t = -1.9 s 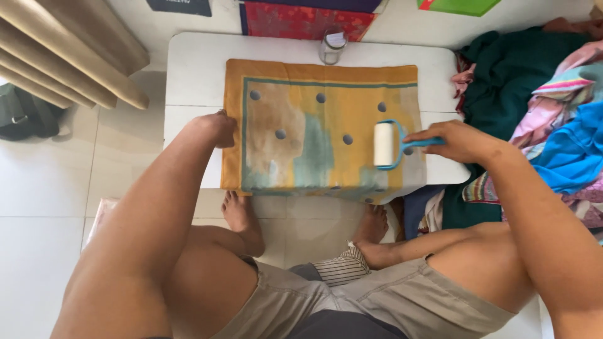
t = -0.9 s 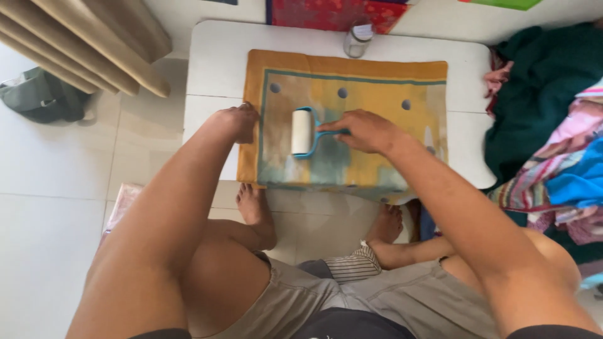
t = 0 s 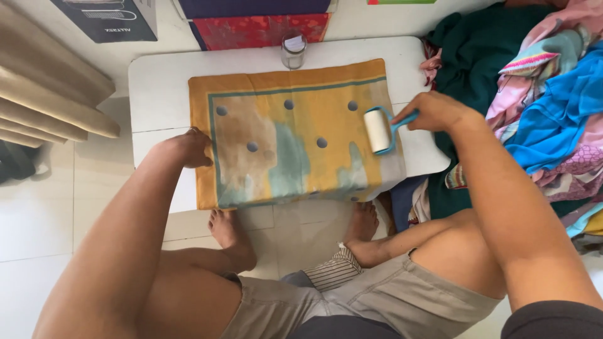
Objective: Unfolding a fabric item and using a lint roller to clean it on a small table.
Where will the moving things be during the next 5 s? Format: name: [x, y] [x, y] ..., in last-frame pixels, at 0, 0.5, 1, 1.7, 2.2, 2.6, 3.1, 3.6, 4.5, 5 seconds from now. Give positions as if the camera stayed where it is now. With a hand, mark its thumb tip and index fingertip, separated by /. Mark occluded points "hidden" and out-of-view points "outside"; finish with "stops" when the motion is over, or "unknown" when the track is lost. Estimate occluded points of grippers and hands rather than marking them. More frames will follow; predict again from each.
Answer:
blue lint roller: [386, 129] [383, 147] [375, 94] [369, 90] [348, 124] [351, 83] [355, 168] [342, 78] [319, 129] [310, 75]
left hand: [210, 165]/[206, 146] [213, 168]/[206, 146] [211, 166]/[207, 147] [213, 165]/[207, 146] [213, 165]/[208, 146] [217, 163]/[211, 145] stops
right hand: [408, 129]/[394, 122] [397, 145]/[395, 141] [386, 90]/[386, 88] [383, 93]/[390, 84] [362, 123]/[367, 110] [353, 107]/[358, 94] [359, 186]/[362, 173] [344, 99]/[346, 83] [323, 151]/[324, 140] [313, 95]/[315, 80]

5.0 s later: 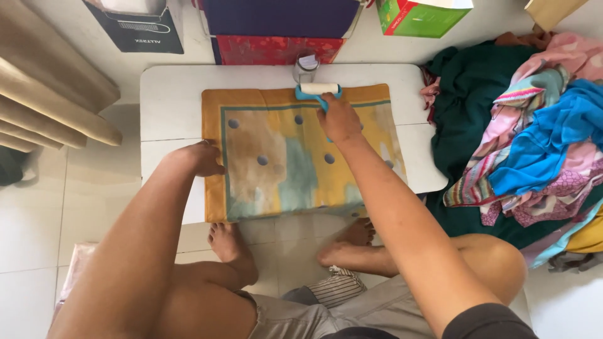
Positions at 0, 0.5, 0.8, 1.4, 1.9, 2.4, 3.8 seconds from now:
blue lint roller: [319, 93] [332, 196] [309, 190] [290, 85] [301, 184] [268, 133] [232, 138]
left hand: [224, 174]/[215, 158] [223, 170]/[210, 158] [222, 174]/[208, 163] [224, 174]/[209, 162] [224, 173]/[210, 160] [224, 171]/[209, 159] [197, 132]/[196, 128]
right hand: [321, 111]/[323, 98] [335, 213]/[336, 199] [313, 206]/[314, 193] [295, 99]/[299, 89] [302, 204]/[306, 188] [273, 152]/[273, 138] [234, 161]/[238, 142]

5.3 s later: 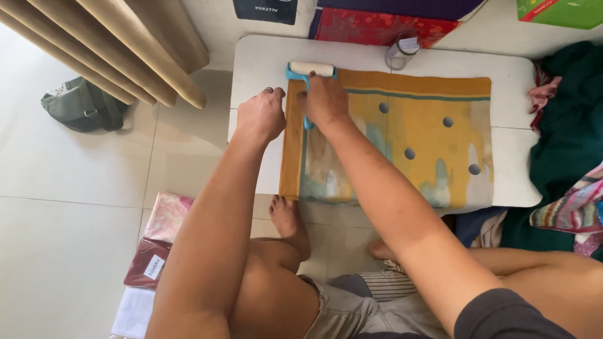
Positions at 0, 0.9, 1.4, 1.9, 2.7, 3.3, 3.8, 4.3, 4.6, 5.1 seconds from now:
blue lint roller: [310, 73] [325, 190] [468, 187] [447, 187] [318, 171] [485, 171] [381, 159] [292, 154] [364, 155] [490, 160]
left hand: [271, 113]/[279, 96] [269, 181]/[278, 139] [264, 180]/[274, 137] [268, 152]/[269, 135] [267, 162]/[280, 139] [279, 166]/[279, 139] [278, 130]/[280, 124] [269, 139]/[282, 123] [272, 152]/[280, 135] [270, 150]/[284, 134]
right hand: [305, 94]/[313, 79] [351, 198]/[335, 187] [494, 196]/[484, 185] [471, 196]/[461, 185] [338, 179]/[328, 170] [505, 178]/[497, 167] [400, 168]/[392, 158] [310, 160]/[299, 151] [386, 160]/[375, 152] [518, 167]/[505, 154]

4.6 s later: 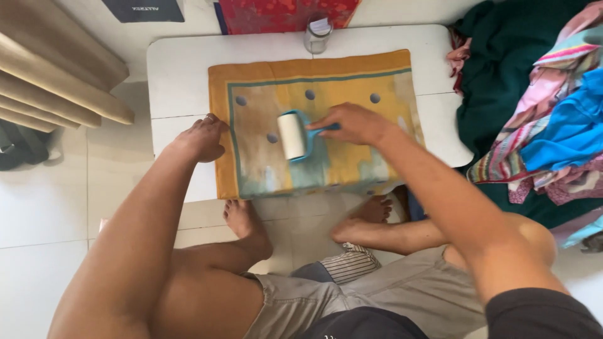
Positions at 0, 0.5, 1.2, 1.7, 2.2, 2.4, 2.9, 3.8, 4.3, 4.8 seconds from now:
blue lint roller: [300, 135] [428, 118] [257, 131] [267, 125] [421, 108] [406, 108] [275, 101] [379, 90] [368, 87] [229, 85]
left hand: [216, 149]/[224, 131] [212, 147]/[225, 129] [203, 134]/[213, 104] [208, 143]/[214, 126] [205, 141]/[215, 131] [205, 141]/[218, 130] [205, 132]/[205, 107] [219, 143]/[216, 123] [215, 135]/[213, 122] [197, 123]/[191, 109]
right hand: [322, 136]/[310, 131] [453, 120]/[440, 110] [273, 134]/[265, 127] [287, 128]/[279, 121] [442, 109]/[432, 100] [429, 109]/[417, 98] [291, 102]/[283, 96] [401, 92]/[395, 83] [387, 88]/[380, 80] [246, 85]/[237, 78]

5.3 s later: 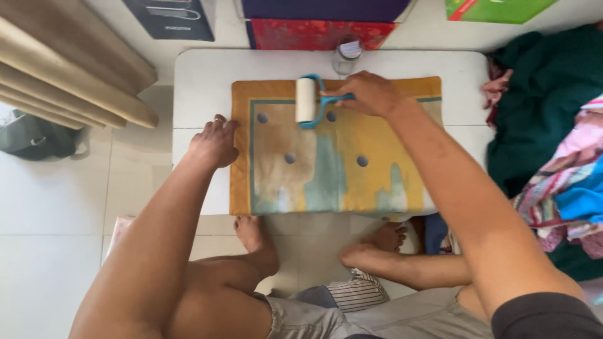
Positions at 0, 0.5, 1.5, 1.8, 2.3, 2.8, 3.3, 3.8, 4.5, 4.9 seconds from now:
blue lint roller: [314, 101] [455, 104] outside outside [554, 29] stops
yellow and teal dotted scarf: [337, 147] [337, 147] [337, 147] [337, 147] [337, 147] [338, 164] [342, 173] [342, 192] stops
left hand: [233, 152]/[233, 127] [235, 154]/[230, 119] [264, 149]/[266, 113] [263, 146]/[274, 111] [244, 116]/[256, 96] [253, 100]/[262, 87] [242, 125]/[246, 125] [239, 202]/[246, 198] [239, 216]/[238, 207] [236, 169]/[246, 150]
right hand: [339, 106]/[331, 100] [478, 103]/[463, 96] outside outside [412, 102]/[400, 77] [413, 107]/[410, 92] [444, 119]/[447, 117] [451, 202]/[448, 198] [428, 218]/[447, 207] [438, 170]/[427, 153]

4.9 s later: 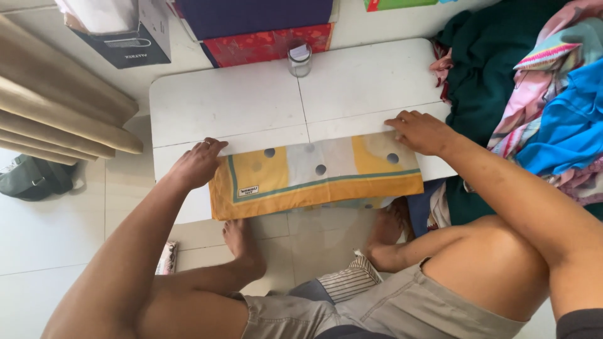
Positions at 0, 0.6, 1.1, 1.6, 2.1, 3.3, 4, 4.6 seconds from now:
yellow and teal dotted scarf: [316, 175] [316, 175] [318, 151] [314, 145] stops
left hand: [216, 163]/[223, 145] [214, 154]/[218, 152] [214, 102]/[211, 102] [246, 112]/[240, 91] [261, 133]/[248, 107] [248, 128]/[238, 112] [262, 126]/[250, 94] [258, 134]/[240, 104]
right hand: [399, 136]/[388, 123] [402, 134]/[401, 130] [399, 77]/[399, 72] [369, 90]/[372, 61] [359, 121]/[359, 84] [365, 108]/[369, 80] [352, 113]/[355, 75] [357, 113]/[367, 76]

